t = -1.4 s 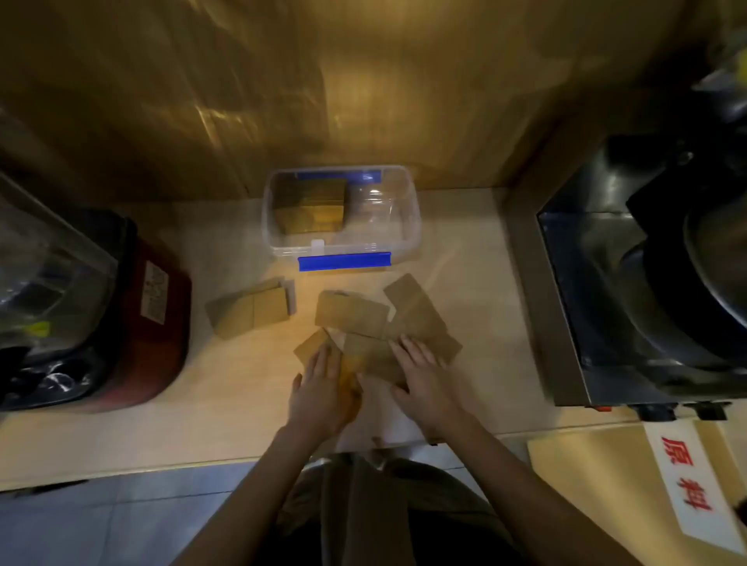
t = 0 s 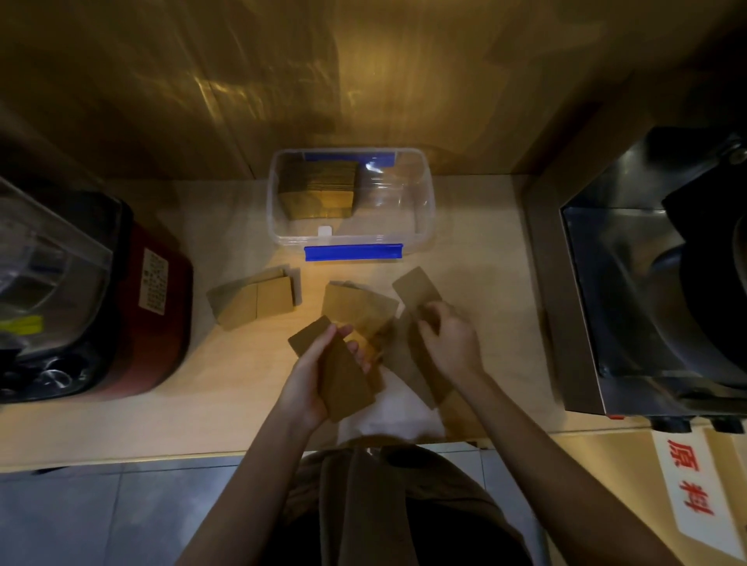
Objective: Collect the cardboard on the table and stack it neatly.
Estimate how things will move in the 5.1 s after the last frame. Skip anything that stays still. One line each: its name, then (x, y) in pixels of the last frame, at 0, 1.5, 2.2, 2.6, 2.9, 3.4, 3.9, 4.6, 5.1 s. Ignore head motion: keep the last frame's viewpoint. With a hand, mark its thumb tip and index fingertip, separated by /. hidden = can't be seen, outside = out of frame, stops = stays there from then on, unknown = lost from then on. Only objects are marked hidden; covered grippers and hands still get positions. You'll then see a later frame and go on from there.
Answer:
brown cardboard sleeve stack: (334, 369) (300, 390) (324, 366) (336, 385) (337, 388) (343, 386) (339, 387) (299, 363) (270, 391)
brown cardboard piece: (421, 301) (436, 342) (436, 342) (424, 340) (429, 339) (419, 367) (417, 368) hidden hidden
brown cardboard piece: (363, 348) (363, 348) (363, 348) (363, 348) (363, 348) (363, 348) (363, 348) (327, 356) (308, 360)
left hand: (339, 327)/(357, 329) (295, 349)/(318, 346) (322, 340)/(343, 329) (334, 345)/(356, 343) (334, 345)/(357, 350) (341, 343)/(361, 350) (336, 343)/(359, 349) (292, 343)/(335, 340) (267, 355)/(278, 356)
right hand: (421, 322)/(425, 308) (358, 329)/(366, 293) (329, 411)/(337, 370) (427, 350)/(430, 329) (434, 362)/(446, 325) (423, 399)/(439, 368) (412, 397)/(435, 369) (305, 403)/(324, 362) (329, 378)/(334, 341)

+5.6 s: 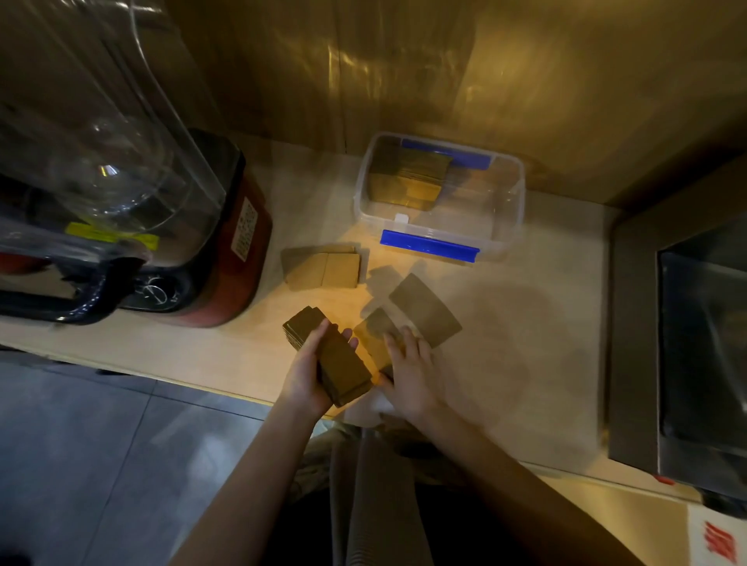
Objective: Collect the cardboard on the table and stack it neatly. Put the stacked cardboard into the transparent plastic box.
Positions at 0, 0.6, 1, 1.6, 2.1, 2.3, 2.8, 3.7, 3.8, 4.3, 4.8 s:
brown cardboard sleeve stack: (328, 356) (357, 348) (370, 343) (363, 346) (372, 347) (375, 345) (382, 344) (410, 337) stops
brown cardboard piece: (425, 309) (425, 309) (425, 309) (420, 306) (404, 298) hidden hidden hidden hidden hidden hidden
brown cardboard piece: (379, 337) (381, 316) hidden hidden hidden hidden hidden hidden hidden hidden hidden
left hand: (333, 321)/(345, 326) (340, 308)/(381, 314) (376, 317)/(394, 323) (369, 319)/(381, 318) (360, 310)/(394, 315) (367, 311)/(401, 322) (389, 331)/(413, 330) (389, 352)/(383, 313) (389, 358)/(382, 310) (389, 351)/(384, 308) (387, 338)/(378, 306)
right hand: (377, 371)/(387, 327) (377, 346)/(385, 321) (365, 360)/(378, 330) (421, 338)/(434, 306) (402, 322)/(412, 304) (373, 357)/(387, 326) (419, 357)/(422, 347) (440, 355)/(440, 329) (435, 359)/(440, 329) (439, 355)/(444, 329) (437, 350)/(451, 321)

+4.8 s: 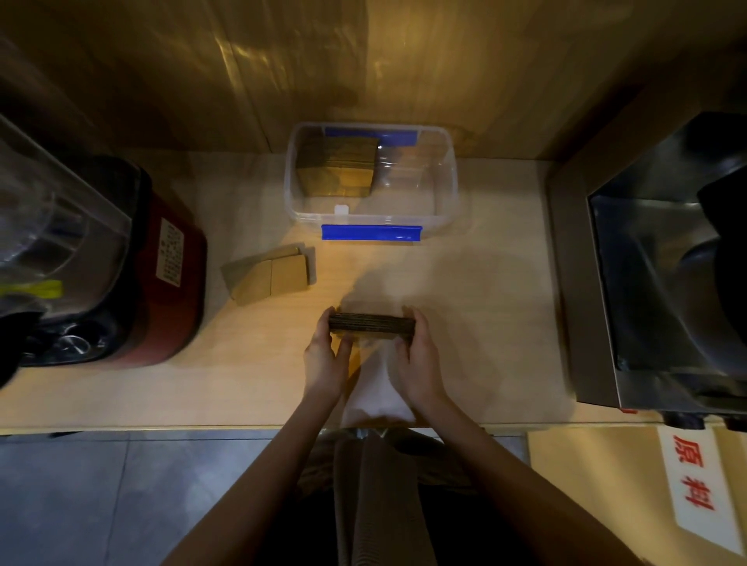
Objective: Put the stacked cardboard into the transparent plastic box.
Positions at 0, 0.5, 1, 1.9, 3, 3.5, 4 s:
brown cardboard sleeve stack: (371, 324) (328, 310) (266, 275) (265, 280) (363, 315) (359, 312) (358, 294)
left hand: (347, 334)/(332, 304) (293, 320)/(296, 327) (230, 281)/(231, 294) (255, 291)/(239, 287) (343, 331)/(325, 291) (335, 330)/(313, 290) (329, 308)/(322, 281)
right hand: (399, 336)/(407, 303) (360, 306)/(363, 293) (293, 266)/(297, 268) (294, 273)/(287, 265) (392, 329)/(394, 300) (389, 327)/(403, 288) (392, 308)/(390, 282)

